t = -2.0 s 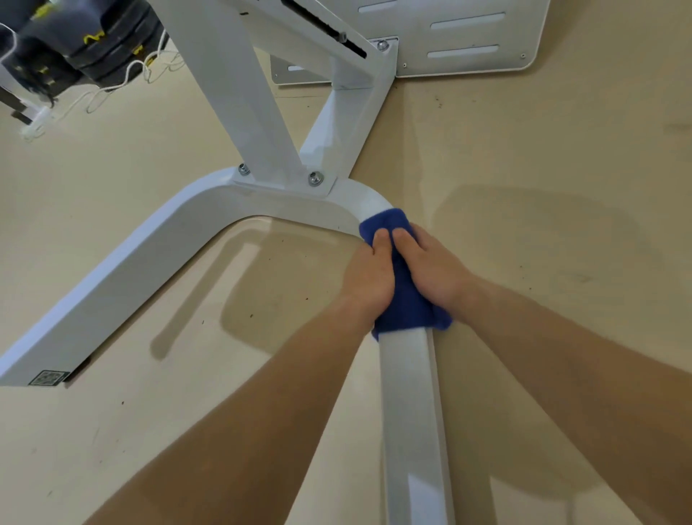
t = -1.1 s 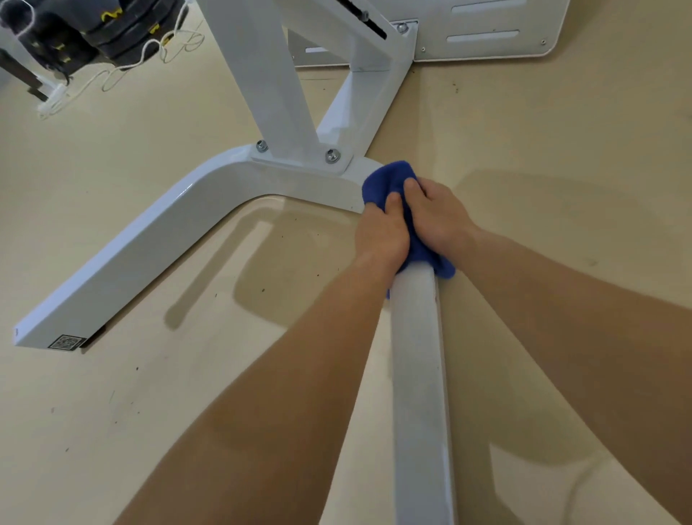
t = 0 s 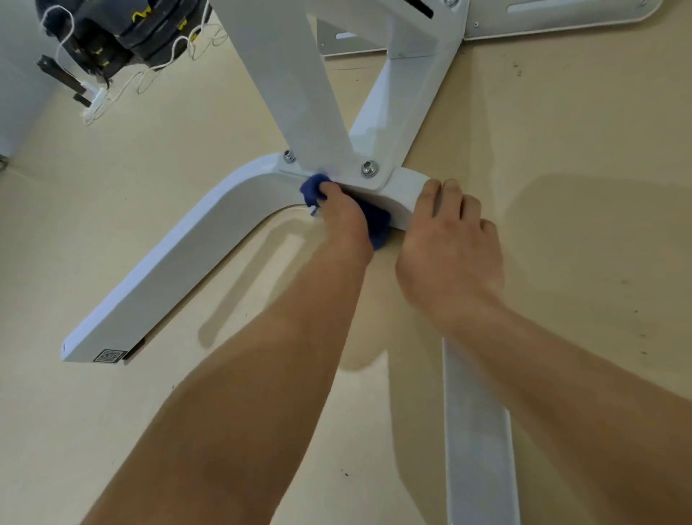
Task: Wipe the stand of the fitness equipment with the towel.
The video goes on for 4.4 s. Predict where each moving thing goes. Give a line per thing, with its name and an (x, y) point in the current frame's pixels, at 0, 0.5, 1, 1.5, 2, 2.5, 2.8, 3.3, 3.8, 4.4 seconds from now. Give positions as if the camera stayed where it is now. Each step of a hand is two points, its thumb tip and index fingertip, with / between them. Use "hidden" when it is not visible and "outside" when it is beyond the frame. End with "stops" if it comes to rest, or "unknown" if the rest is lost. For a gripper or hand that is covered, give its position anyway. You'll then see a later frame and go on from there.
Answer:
blue towel: (346, 208) (316, 200) (408, 227) (414, 222) (429, 231) (416, 219) (413, 220) (447, 363) (450, 385) (428, 210)
left hand: (330, 176)/(338, 186) (301, 169)/(302, 184) (409, 211)/(440, 213) (445, 214)/(439, 212) (433, 211)/(437, 221) (426, 204)/(415, 206) (420, 195)/(412, 206) (457, 329)/(479, 323) (459, 363)/(466, 333) (458, 214)/(445, 205)
right hand: (428, 237)/(442, 184) (432, 236)/(445, 189) (451, 221)/(433, 196) (474, 227)/(455, 205) (474, 228)/(459, 208) (474, 227)/(456, 206) (474, 226)/(453, 212) (488, 271)/(472, 244) (492, 297)/(482, 259) (564, 297)/(541, 286)

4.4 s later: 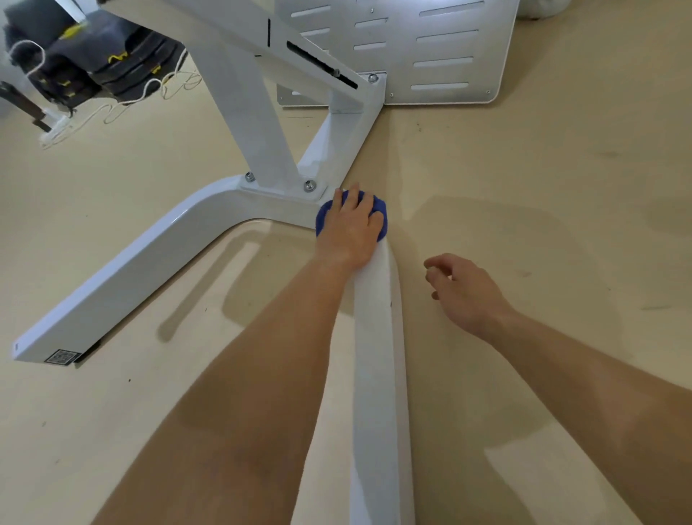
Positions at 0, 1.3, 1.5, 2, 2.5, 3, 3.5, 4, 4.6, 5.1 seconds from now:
blue towel: (351, 215) (381, 275) (382, 270) (366, 267) (364, 238) (362, 226) (408, 399) hidden hidden hidden
left hand: (370, 217)/(364, 214) (354, 273)/(367, 232) (361, 272)/(358, 249) (325, 241)/(342, 232) (352, 237)/(353, 219) (352, 228)/(356, 221) (354, 448)/(355, 389) unknown
right hand: (432, 267)/(423, 264) (429, 275)/(410, 261) (432, 280)/(414, 264) (361, 261)/(379, 251) (365, 232)/(381, 231) (365, 217)/(372, 215) (438, 437)/(417, 405) unknown

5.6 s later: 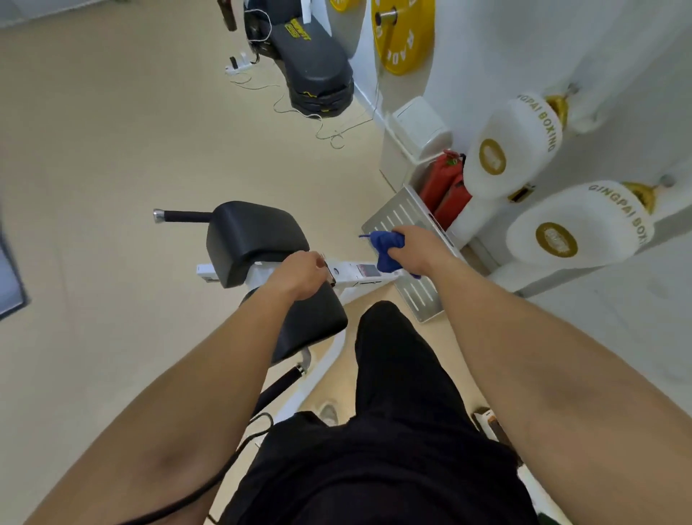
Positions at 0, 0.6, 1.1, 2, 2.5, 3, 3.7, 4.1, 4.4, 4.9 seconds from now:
blue towel: (386, 248) (455, 189) (459, 205) (439, 302) (386, 316) (347, 324) (343, 318) (344, 333) (344, 323) (344, 321)
left hand: (328, 268)/(322, 265) (412, 203)/(402, 206) (421, 232)/(414, 238) (436, 334)/(423, 338) (383, 324)/(375, 325) (343, 325)/(344, 328) (340, 319)/(330, 319) (342, 336)/(332, 334) (345, 326)/(335, 323) (345, 322)/(335, 318)
right hand: (398, 251)/(395, 251) (468, 187)/(459, 189) (467, 202)/(463, 205) (444, 297)/(444, 299) (390, 317)/(384, 316) (348, 317)/(337, 312) (347, 319)/(337, 312) (350, 335)/(341, 329) (354, 322)/(345, 317) (350, 323)/(342, 315)

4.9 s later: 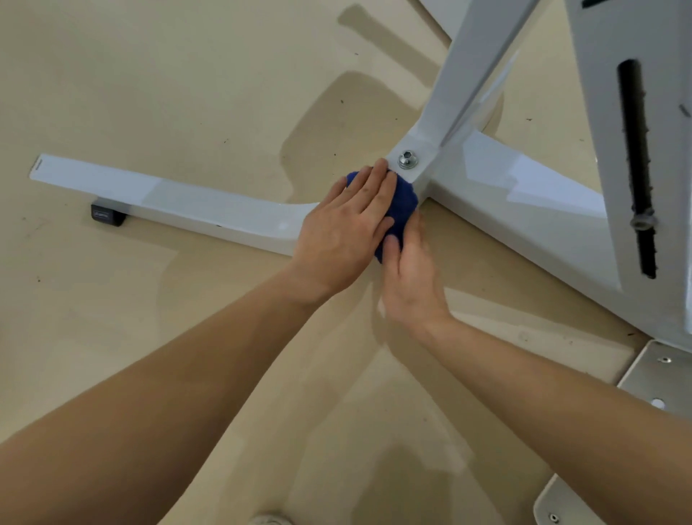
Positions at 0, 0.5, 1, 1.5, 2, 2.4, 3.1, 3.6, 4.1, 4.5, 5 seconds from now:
blue towel: (389, 210) (368, 225) (385, 218) (389, 196) (387, 186) (383, 193) (487, 75) (472, 87) outside outside outside
left hand: (383, 211)/(382, 172) (353, 227)/(351, 191) (363, 218)/(355, 181) (385, 177)/(386, 169) (384, 151)/(378, 181) (385, 159)/(381, 167) (465, 58)/(472, 40) (452, 64)/(457, 71) outside outside outside
right hand: (391, 233)/(409, 201) (379, 241)/(379, 223) (398, 222)/(411, 202) (420, 179)/(407, 158) (465, 225)/(453, 215) (442, 227)/(427, 222) (483, 225)/(465, 220) (488, 214)/(469, 213) (509, 254)/(491, 249) (649, 73)/outside outside

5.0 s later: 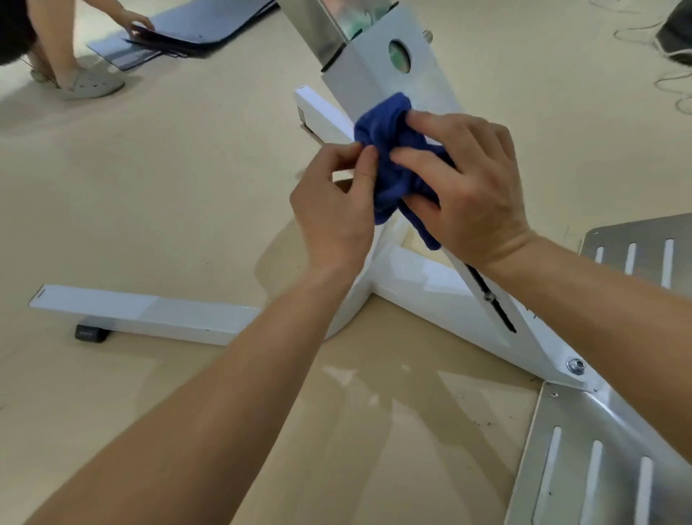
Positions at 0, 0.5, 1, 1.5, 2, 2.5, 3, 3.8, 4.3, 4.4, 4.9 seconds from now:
blue towel: (398, 165) (474, 245) (479, 292) (524, 366) (417, 295) (424, 305) (455, 323) (393, 333) (389, 299) (386, 296) (394, 298)
left hand: (366, 154)/(369, 159) (461, 235)/(450, 236) (453, 274)/(454, 278) (512, 354)/(505, 340) (403, 291)/(409, 272) (419, 310)/(434, 290) (473, 328)/(489, 313) (386, 314)/(389, 310) (355, 350)/(357, 342) (355, 345)/(360, 337) (357, 346)/(369, 343)
right hand: (400, 160)/(401, 146) (492, 250)/(500, 249) (493, 284)/(487, 266) (534, 369)/(538, 363) (424, 341)/(429, 303) (455, 382)/(449, 362) (473, 390)/(465, 382) (393, 345)/(390, 300) (382, 311)/(378, 283) (388, 298)/(387, 287) (394, 308)/(401, 301)

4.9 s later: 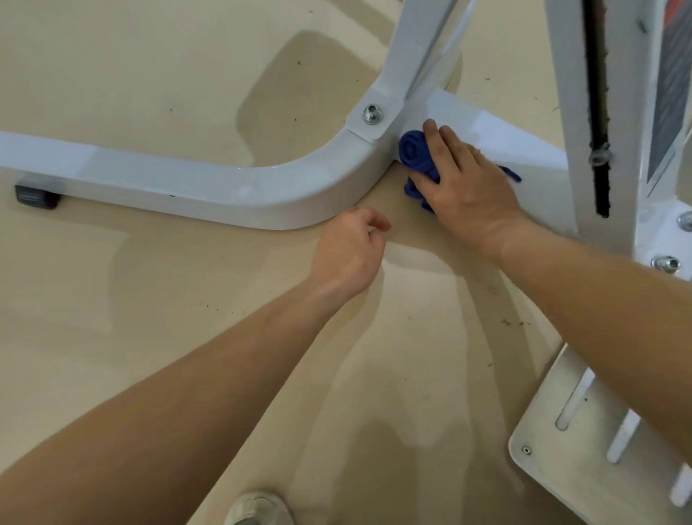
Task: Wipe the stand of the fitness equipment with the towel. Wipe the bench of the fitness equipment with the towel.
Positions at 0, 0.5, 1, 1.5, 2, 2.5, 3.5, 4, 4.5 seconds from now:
blue towel: (426, 167) (422, 165) (549, 243) (612, 282) (606, 260) (656, 248) (637, 206) (603, 359) hidden
left hand: (372, 228)/(387, 224) (378, 201)/(389, 198) (435, 257)/(439, 257) (473, 257)/(472, 257) (488, 263)/(489, 265) (479, 254)/(480, 262) (509, 226)/(496, 230) (439, 355)/(426, 336) unknown
right hand: (426, 179)/(433, 172) (430, 183)/(413, 164) (555, 266)/(542, 247) (648, 303)/(634, 293) (633, 268)/(613, 250) (682, 247)/outside (625, 223)/(679, 162) (618, 366)/(607, 305) unknown

